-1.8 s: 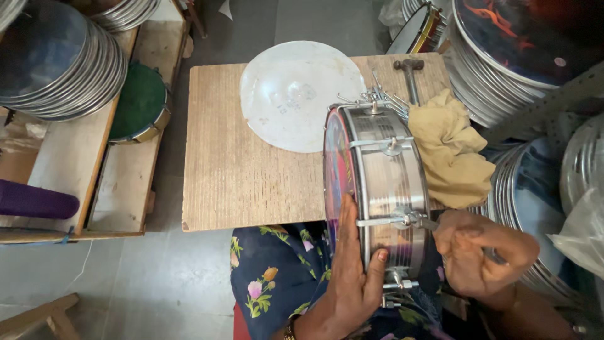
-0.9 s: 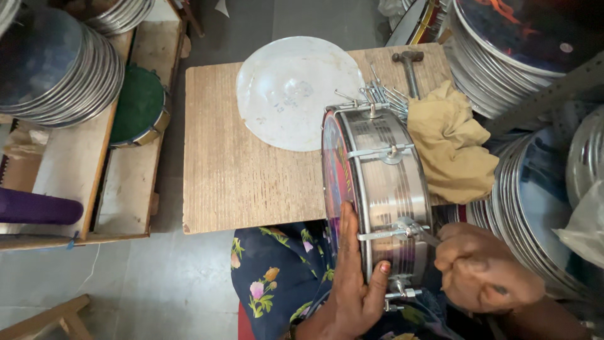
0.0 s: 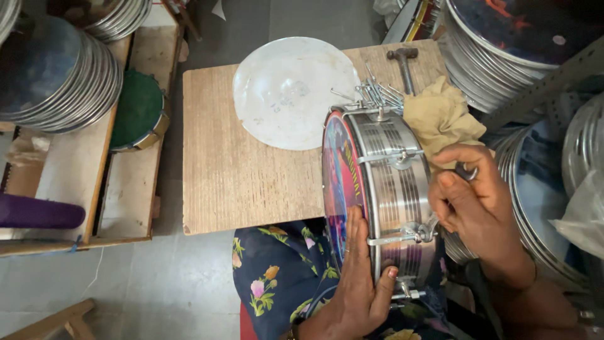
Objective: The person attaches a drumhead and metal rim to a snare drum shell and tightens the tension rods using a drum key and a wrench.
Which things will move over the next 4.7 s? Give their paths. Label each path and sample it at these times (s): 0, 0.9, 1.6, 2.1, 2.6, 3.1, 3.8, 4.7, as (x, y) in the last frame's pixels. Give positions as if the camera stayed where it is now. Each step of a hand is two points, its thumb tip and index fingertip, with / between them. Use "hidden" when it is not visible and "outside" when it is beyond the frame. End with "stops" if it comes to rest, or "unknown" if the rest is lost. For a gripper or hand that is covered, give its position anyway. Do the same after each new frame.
chrome snare drum: (380, 206) (379, 200) (375, 202) (379, 197) (377, 205) (389, 215) (323, 216) (362, 196)
small steel wrench: (449, 196) (457, 236) (445, 249) (458, 227) (431, 191) (473, 206) hidden hidden
left hand: (389, 268)/(359, 221) (381, 263)/(349, 216) (376, 258)/(342, 212) (381, 259)/(346, 210) (362, 244)/(326, 190) (384, 169)/(382, 143) (276, 208)/(280, 186) (342, 232)/(346, 225)
right hand: (449, 181)/(442, 162) (455, 232)/(457, 221) (444, 253)/(468, 254) (454, 221)/(456, 213) (424, 173)/(423, 160) (463, 199)/(465, 173) (369, 207)/(370, 219) (401, 164)/(390, 168)

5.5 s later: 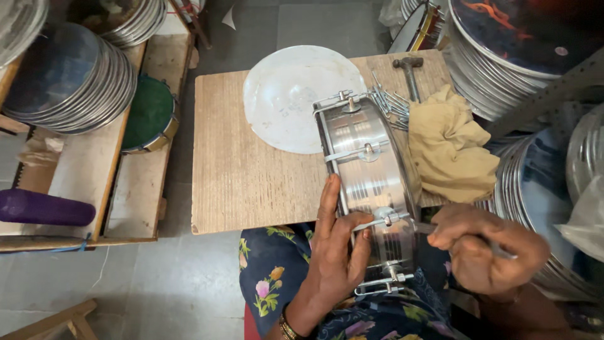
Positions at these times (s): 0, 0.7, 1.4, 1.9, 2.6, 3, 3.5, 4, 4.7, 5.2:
chrome snare drum: (372, 194) (393, 195) (392, 194) (396, 194) (376, 194) (380, 187) (389, 189) (389, 210) (368, 207) (374, 202)
small steel wrench: (458, 238) (470, 221) (453, 272) (466, 260) (459, 259) (449, 241) (464, 218) (453, 227) hidden hidden
left hand: (363, 229)/(365, 217) (393, 248)/(402, 233) (392, 243)/(394, 231) (398, 250)/(405, 236) (372, 232)/(376, 218) (380, 238)/(389, 216) (396, 254)/(406, 236) (394, 247)/(383, 218) (341, 211)/(333, 191) (352, 224)/(351, 200)
right hand: (470, 244)/(494, 221) (462, 212)/(463, 193) (444, 293)/(475, 306) (458, 282)/(473, 275) (460, 279)/(494, 276) (441, 244)/(455, 260) (451, 206)/(462, 190) (448, 213)/(452, 198) (406, 197)/(402, 194) (395, 227)/(384, 227)

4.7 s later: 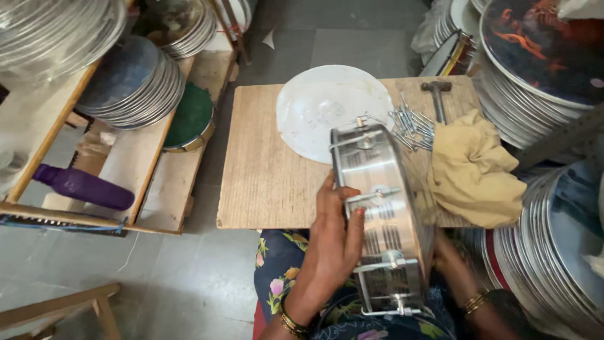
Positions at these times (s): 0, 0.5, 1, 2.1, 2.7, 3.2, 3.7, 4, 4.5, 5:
chrome snare drum: (385, 217) (391, 214) (386, 191) (396, 185) (399, 188) (398, 180) (403, 178) (406, 186) (404, 209) (404, 211)
small steel wrench: hidden hidden hidden (466, 257) (471, 209) (467, 245) (476, 196) (462, 189) (426, 215) (469, 276)
left hand: (358, 209)/(351, 190) (368, 222)/(368, 199) (369, 238)/(371, 229) (405, 232)/(404, 221) (410, 227)/(409, 218) (410, 220)/(408, 208) (417, 226)/(414, 211) (414, 232)/(412, 221) (402, 218)/(394, 175) (394, 218)/(401, 193)
right hand: (425, 214)/(421, 212) (412, 245)/(401, 244) (407, 186)/(397, 187) (471, 254)/(492, 254) (478, 199)/(482, 181) (462, 246)/(474, 241) (469, 181)/(471, 162) (450, 168)/(447, 152) (415, 208)/(413, 187) (460, 283)/(454, 259)

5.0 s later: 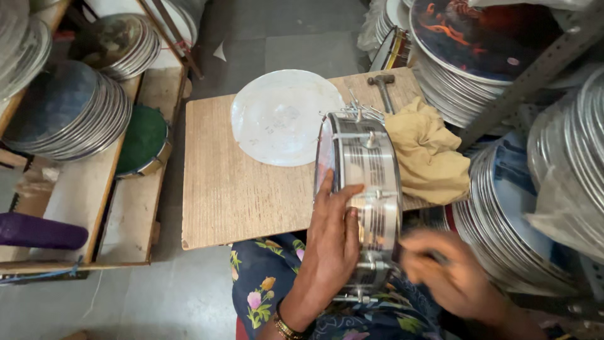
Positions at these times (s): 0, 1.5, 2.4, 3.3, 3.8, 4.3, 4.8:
chrome snare drum: (361, 203) (361, 194) (364, 187) (363, 191) stops
small steel wrench: (425, 255) (423, 187) (433, 226) (428, 226) (413, 185) (450, 229) (421, 226)
left hand: (353, 211)/(356, 186) (369, 235)/(376, 208) (373, 236)/(381, 212) (365, 238)/(373, 216) (366, 239)/(374, 214) (361, 241)/(368, 222) (363, 242)/(370, 222)
right hand: (418, 263)/(410, 241) (419, 157)/(418, 143) (425, 230)/(443, 224) (416, 222)/(452, 222) (404, 171)/(401, 162) (451, 238)/(486, 218) (400, 233)/(416, 232)

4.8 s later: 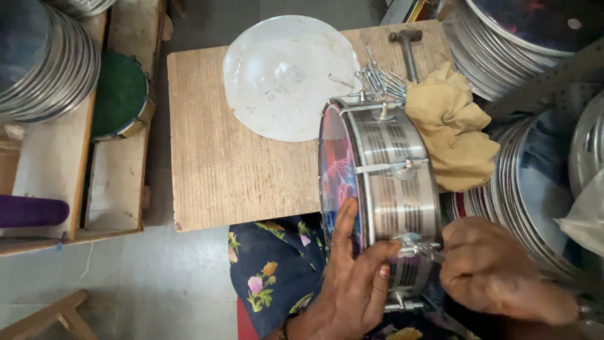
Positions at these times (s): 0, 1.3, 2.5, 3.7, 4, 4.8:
chrome snare drum: (380, 200) (367, 204) (375, 218) (303, 210) (312, 200) (345, 195)
small steel wrench: (462, 263) (450, 282) (460, 213) hidden hidden (448, 144)
left hand: (381, 262)/(392, 242) (359, 264)/(370, 245) (374, 185)/(356, 145) (239, 216)/(232, 202) (255, 226)/(256, 218) (339, 224)/(335, 215)
right hand: (433, 265)/(457, 273) (440, 306)/(461, 298) (445, 197)/(464, 179) (364, 198)/(359, 200) (363, 180)/(355, 183) (450, 133)/(444, 130)

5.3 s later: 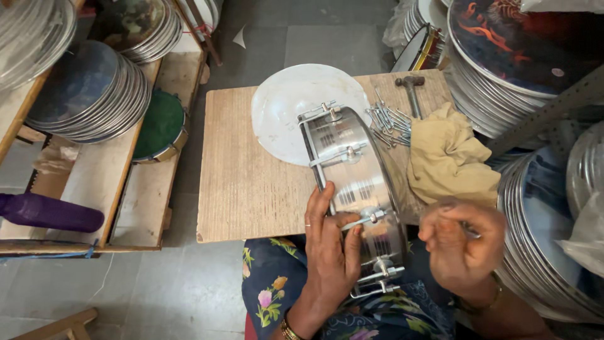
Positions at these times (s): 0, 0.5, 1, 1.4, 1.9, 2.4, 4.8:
chrome snare drum: (357, 198) (353, 192) (352, 193) (356, 198) (356, 197) (355, 196) (329, 201)
small steel wrench: (453, 229) (406, 244) (411, 217) (386, 183) (412, 244) (391, 192) hidden
left hand: (356, 224)/(353, 216) (358, 224)/(355, 212) (358, 228)/(358, 216) (360, 231)/(358, 223) (364, 233)/(358, 224) (364, 240)/(359, 230) (363, 213)/(361, 205)
right hand: (443, 221)/(453, 208) (407, 266)/(418, 261) (400, 214)/(399, 200) (379, 175)/(375, 162) (407, 259)/(414, 245) (380, 191)/(378, 178) (395, 175)/(381, 175)

